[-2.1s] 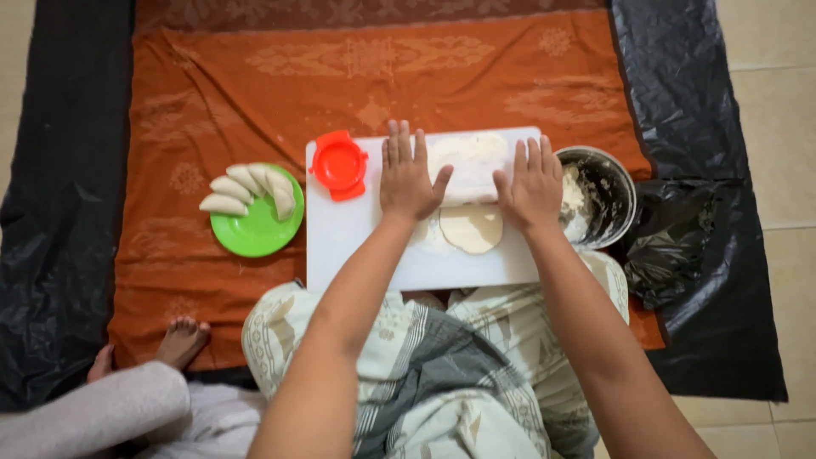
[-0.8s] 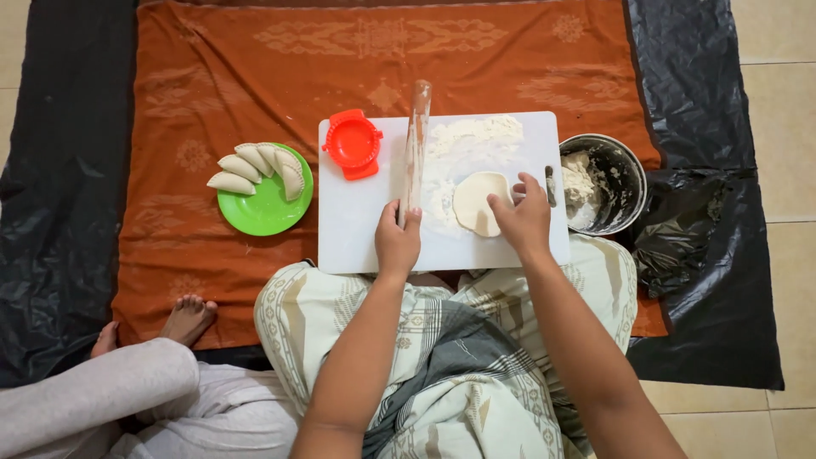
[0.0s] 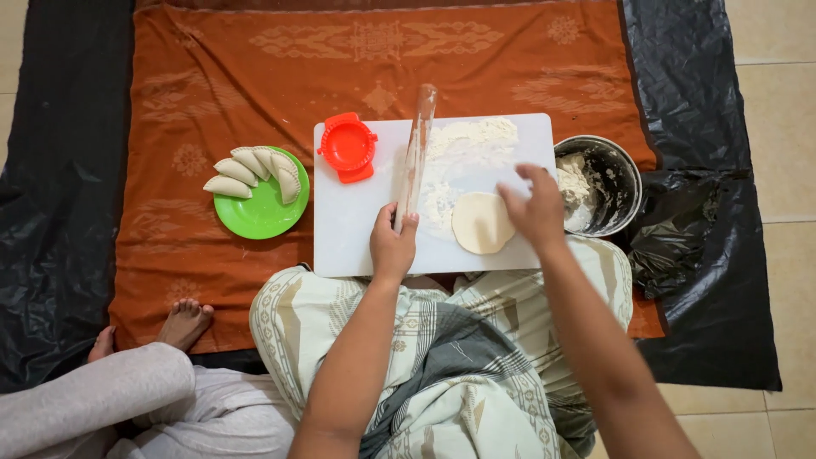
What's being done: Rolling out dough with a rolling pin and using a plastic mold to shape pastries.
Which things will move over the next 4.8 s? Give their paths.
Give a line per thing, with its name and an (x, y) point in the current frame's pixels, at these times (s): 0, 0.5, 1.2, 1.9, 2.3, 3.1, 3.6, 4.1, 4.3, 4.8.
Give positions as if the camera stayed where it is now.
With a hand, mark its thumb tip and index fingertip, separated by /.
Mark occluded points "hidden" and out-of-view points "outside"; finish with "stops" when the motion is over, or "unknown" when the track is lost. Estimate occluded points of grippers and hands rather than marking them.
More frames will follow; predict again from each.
flour-dusted clear rolling pin: (414, 159) (420, 159) (471, 181) (469, 187) (482, 171) (481, 218) (482, 230) (482, 195) (456, 161) (431, 150)
flat round of dough: (483, 222) (478, 202) (484, 203) (484, 203) (484, 203) (484, 203) (484, 203) (484, 203) (483, 204) (476, 204)
left hand: (413, 213)/(400, 206) (416, 213)/(402, 204) (454, 148)/(432, 123) (453, 161)/(429, 132) (470, 135)/(438, 102) (470, 237)/(437, 200) (458, 254)/(436, 217) (437, 224)/(428, 207) (426, 210)/(411, 197) (420, 204)/(406, 196)
right hand: (500, 188)/(518, 168) (470, 237)/(483, 183) (493, 137)/(509, 119) (494, 150)/(504, 132) (509, 123)/(520, 104) (518, 206)/(517, 180) (503, 238)/(526, 205) (526, 227)/(540, 211) (483, 215)/(509, 186) (488, 194)/(494, 189)

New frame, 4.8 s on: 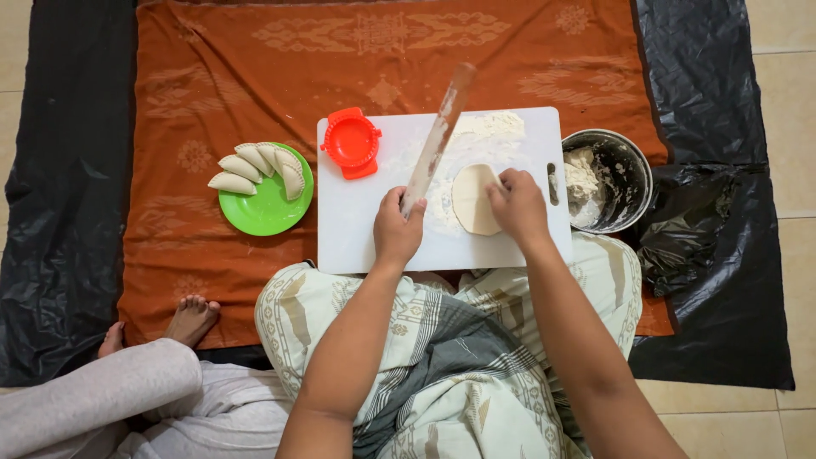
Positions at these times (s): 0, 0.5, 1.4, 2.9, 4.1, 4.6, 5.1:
flour-dusted clear rolling pin: (433, 145) (432, 142) (475, 207) (479, 184) (481, 189) (482, 191) (401, 112)
left hand: (422, 200)/(409, 192) (419, 198)/(406, 190) (454, 210)/(441, 178) (464, 174)/(439, 147) (461, 182)/(428, 152) (453, 218)/(427, 206) (405, 175)/(399, 186)
right hand: (492, 190)/(498, 185) (489, 198)/(487, 184) (507, 181)/(521, 158) (504, 145)/(522, 123) (517, 167)/(534, 151) (528, 196)/(556, 169) (496, 185)/(515, 163)

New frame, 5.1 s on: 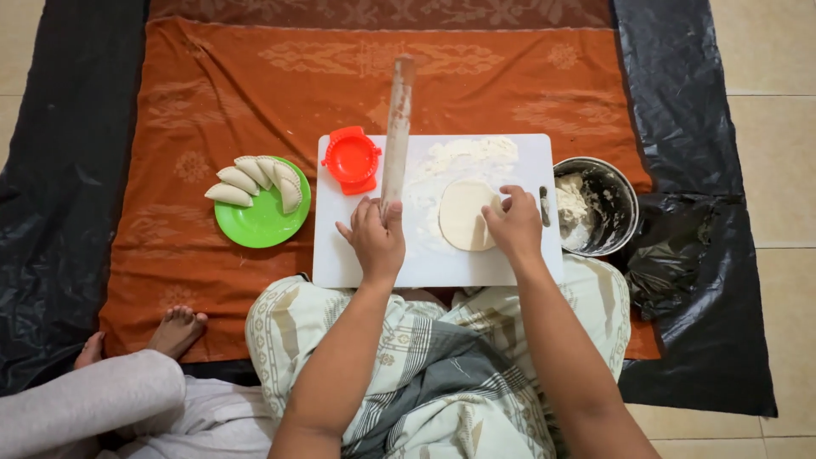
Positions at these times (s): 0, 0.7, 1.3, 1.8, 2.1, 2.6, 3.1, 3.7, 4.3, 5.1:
flour-dusted clear rolling pin: (396, 140) (385, 139) (417, 149) (474, 217) (472, 212) (473, 201) (477, 199) (480, 235) (462, 196) (391, 180)
flat round of dough: (471, 215) (466, 223) (478, 236) (481, 225) stops
left hand: (398, 201)/(391, 210) (389, 199)/(385, 206) (416, 210)/(398, 216) (450, 207)/(444, 186) (451, 205)/(438, 177) (459, 184)/(439, 151) (462, 180)/(426, 150) (463, 268)/(433, 229) (429, 236)/(414, 218) (395, 216)/(397, 219)
right hand: (484, 213)/(502, 193) (484, 219)/(490, 221) (490, 212)/(499, 193) (501, 189)/(518, 170) (504, 169)/(520, 155) (503, 160)/(520, 152) (501, 162)/(515, 133) (512, 239)/(520, 207) (518, 227)/(543, 199) (498, 214)/(499, 209)

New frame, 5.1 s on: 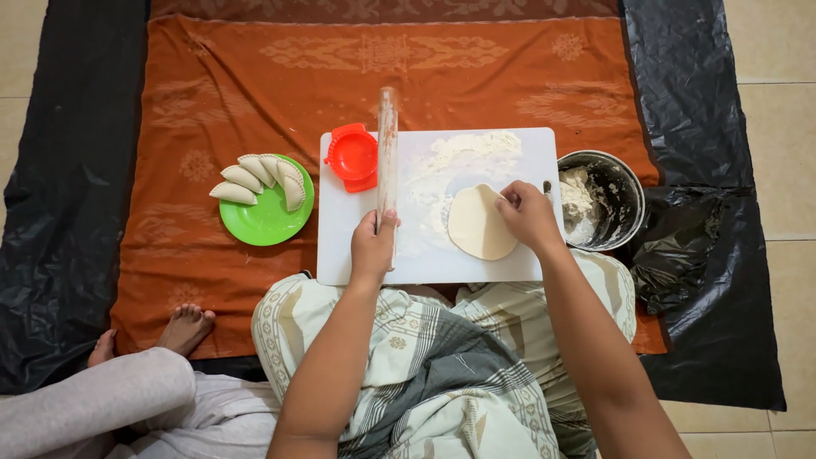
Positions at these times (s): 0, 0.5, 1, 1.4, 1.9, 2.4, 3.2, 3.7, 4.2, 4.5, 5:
flour-dusted clear rolling pin: (388, 173) (394, 174) (394, 172) (422, 179) (474, 226) (472, 216) (473, 218) (466, 180) (468, 220) (480, 170) (472, 142)
flat round of dough: (483, 222) (481, 223) (468, 216) (474, 213) (473, 203) stops
left hand: (392, 211)/(394, 213) (395, 214)/(399, 219) (395, 213)/(399, 220) (411, 221)/(402, 217) (459, 232)/(446, 200) (452, 210)/(433, 176) (454, 216)/(428, 183) (444, 134)/(423, 115) (452, 233)/(432, 195) (403, 189)/(396, 169) (344, 168)/(347, 162)
right hand: (500, 206)/(501, 201) (490, 208)/(497, 180) (489, 215)/(481, 191) (462, 239)/(486, 196) (505, 193)/(523, 169) (504, 178)/(518, 156) (508, 209)/(515, 182) (503, 116)/(508, 108) (501, 225)/(505, 205) (521, 190)/(524, 175) (507, 169)/(513, 141)

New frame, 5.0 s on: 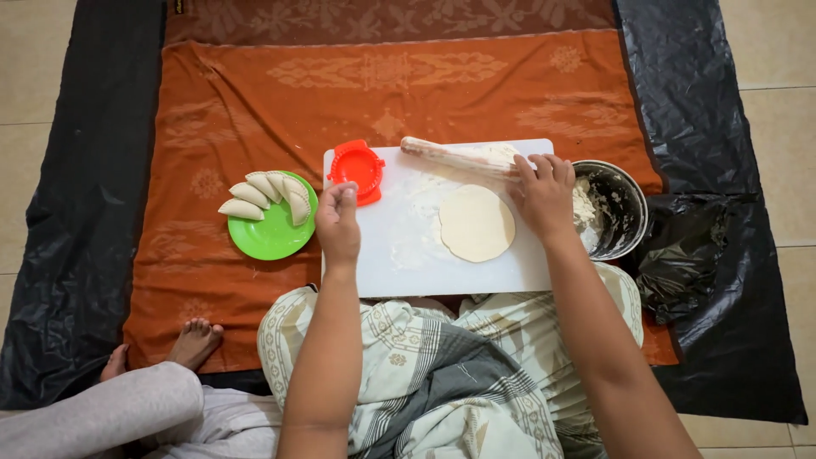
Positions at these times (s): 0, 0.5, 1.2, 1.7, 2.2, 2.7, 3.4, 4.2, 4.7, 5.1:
flour-dusted clear rolling pin: (474, 161) (472, 163) (473, 149) (471, 149) (472, 153) (476, 158) (468, 170) (471, 204) (471, 216) (475, 219)
red plastic pastry mold: (356, 172) (356, 172) (360, 166) (370, 193) (380, 201) (380, 202) (399, 210) (354, 198) stops
left hand: (350, 190)/(352, 185) (358, 191)/(344, 181) (398, 214)/(380, 192) (401, 222)/(383, 202) (392, 208)/(377, 192) (394, 221)/(372, 195) (384, 219)/(375, 203) (408, 208)/(385, 183) (459, 227)/(442, 192) (460, 218)/(437, 189)
right hand: (510, 186)/(515, 159) (511, 184)/(513, 165) (509, 168)/(512, 151) (517, 177)/(517, 155) (512, 182)/(513, 169) (507, 193)/(509, 183) (507, 187)/(506, 166) (501, 180)/(513, 161) (491, 190)/(500, 170) (492, 196)/(504, 175)

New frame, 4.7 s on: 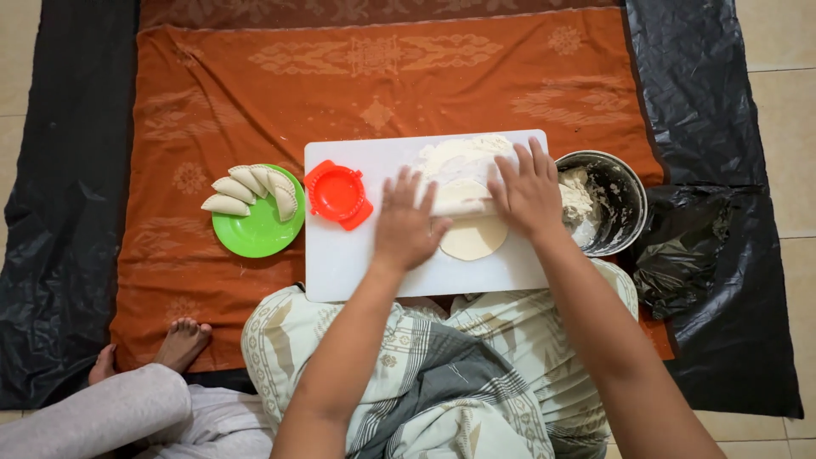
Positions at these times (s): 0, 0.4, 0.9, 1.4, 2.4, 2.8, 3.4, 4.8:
flour-dusted clear rolling pin: (467, 208) (471, 211) (464, 221) (474, 191) (396, 184) (400, 182) (383, 183) (382, 188)
left hand: (454, 220)/(435, 183) (455, 211)/(431, 180) (457, 249)/(426, 211) (459, 176)/(428, 152) (405, 210)/(400, 225) (407, 209)/(400, 218) (394, 203)/(391, 217) (401, 215)/(386, 218)
right hand: (488, 180)/(498, 158) (489, 186)/(502, 163) (489, 219)/(500, 193) (502, 154)/(518, 125) (487, 211)/(506, 190) (492, 195)/(504, 197) (491, 197)/(499, 191) (461, 224)/(490, 189)

